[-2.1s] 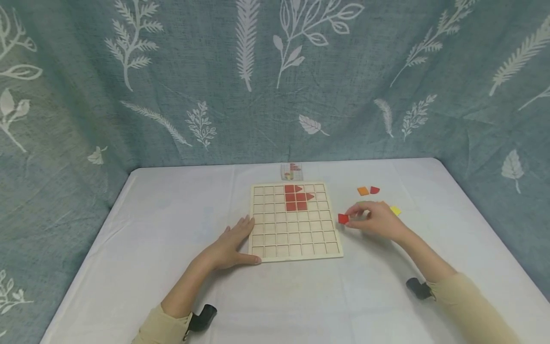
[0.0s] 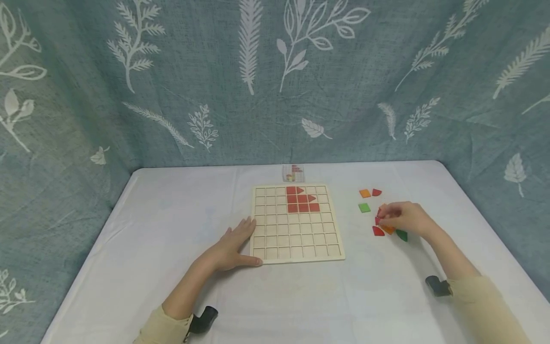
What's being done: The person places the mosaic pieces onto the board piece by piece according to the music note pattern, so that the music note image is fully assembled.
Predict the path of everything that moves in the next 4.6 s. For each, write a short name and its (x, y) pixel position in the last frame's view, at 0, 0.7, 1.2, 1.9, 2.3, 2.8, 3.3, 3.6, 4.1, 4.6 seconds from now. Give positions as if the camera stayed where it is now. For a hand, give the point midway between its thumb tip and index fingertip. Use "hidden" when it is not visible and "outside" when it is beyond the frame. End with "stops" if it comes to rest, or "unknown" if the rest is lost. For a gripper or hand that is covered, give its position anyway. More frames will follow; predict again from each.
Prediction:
red quarter-circle tile: (378, 221) (377, 220) (343, 207) (323, 206) stops
orange square tile: (364, 193) (364, 193) (364, 193) (364, 193) (364, 193) (363, 194) (362, 195) (361, 194) (333, 194) (298, 216)
right hand: (365, 218) (363, 221) (330, 208) (310, 207) (314, 200) (347, 189) (351, 195) (350, 194) (324, 196) (289, 215)

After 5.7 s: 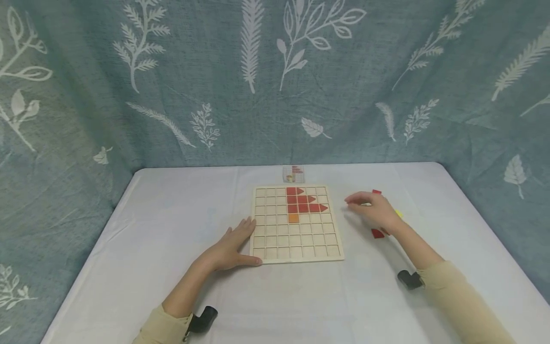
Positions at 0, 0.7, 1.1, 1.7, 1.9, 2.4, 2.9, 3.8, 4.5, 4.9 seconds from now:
light green square tile: hidden (362, 208) (347, 203) (304, 224) (297, 229) stops
orange square tile: (389, 222) (389, 222) (389, 222) (389, 222) (389, 222) (389, 222) (388, 225) (387, 229) (341, 221) (305, 238)
right hand: (334, 203) (349, 207) (335, 203) (295, 222) (288, 227) (289, 226) (332, 219) (374, 228) (330, 222) (295, 238)

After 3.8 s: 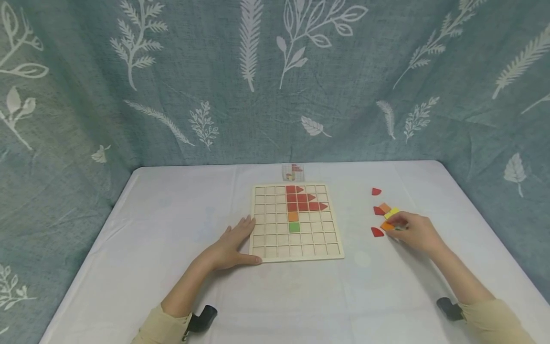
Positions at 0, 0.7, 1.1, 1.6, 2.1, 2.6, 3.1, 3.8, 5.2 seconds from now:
orange square tile: (387, 226) (341, 219) (306, 237) (294, 239) stops
red quarter-circle tile: (377, 232) (377, 232) (377, 232) (377, 232) (377, 232) (377, 232) (377, 232) (366, 236) (329, 232)
right hand: (373, 225) (330, 219) (295, 236) (285, 239) (286, 237) (320, 224) (361, 226) (354, 233) (316, 232)

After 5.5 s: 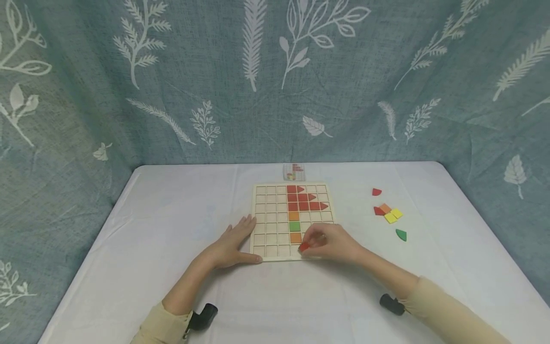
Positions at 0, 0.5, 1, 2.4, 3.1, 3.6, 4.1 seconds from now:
yellow square tile: (390, 218) (390, 218) (390, 218) (390, 214) (367, 212) (323, 220) (287, 238)
right hand: (293, 246) (284, 248) (284, 247) (378, 216) (355, 213) (311, 219) (277, 237)

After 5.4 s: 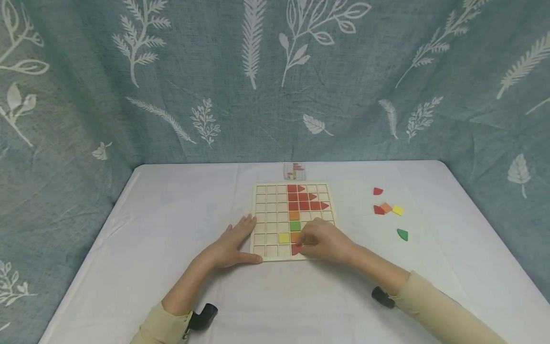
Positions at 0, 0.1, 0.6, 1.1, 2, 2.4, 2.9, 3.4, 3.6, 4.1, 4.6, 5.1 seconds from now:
yellow square tile: (398, 210) (398, 210) (398, 210) (397, 209) (380, 203) (330, 219) (289, 247) (285, 250) stops
right hand: (287, 246) (287, 246) (321, 221) (382, 204) (367, 202) (319, 218) (280, 247) (276, 251) (275, 252) (287, 236) (353, 206) (374, 206)

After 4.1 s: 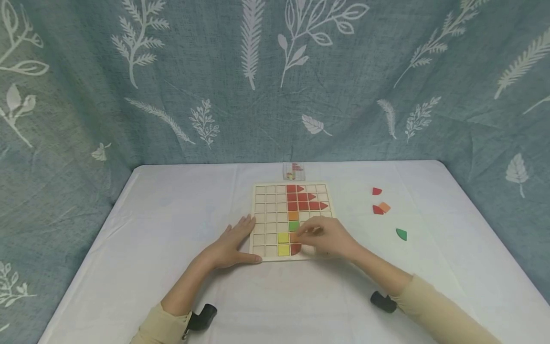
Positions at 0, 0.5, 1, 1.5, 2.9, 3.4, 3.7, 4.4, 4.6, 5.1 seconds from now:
light orange square tile: (384, 206) (384, 207) (384, 207) (385, 206) (277, 237) (271, 239) stops
right hand: (286, 236) (351, 206) (373, 206) (372, 206) (267, 237) (263, 240) (266, 245) (291, 232) (322, 223) (385, 230)

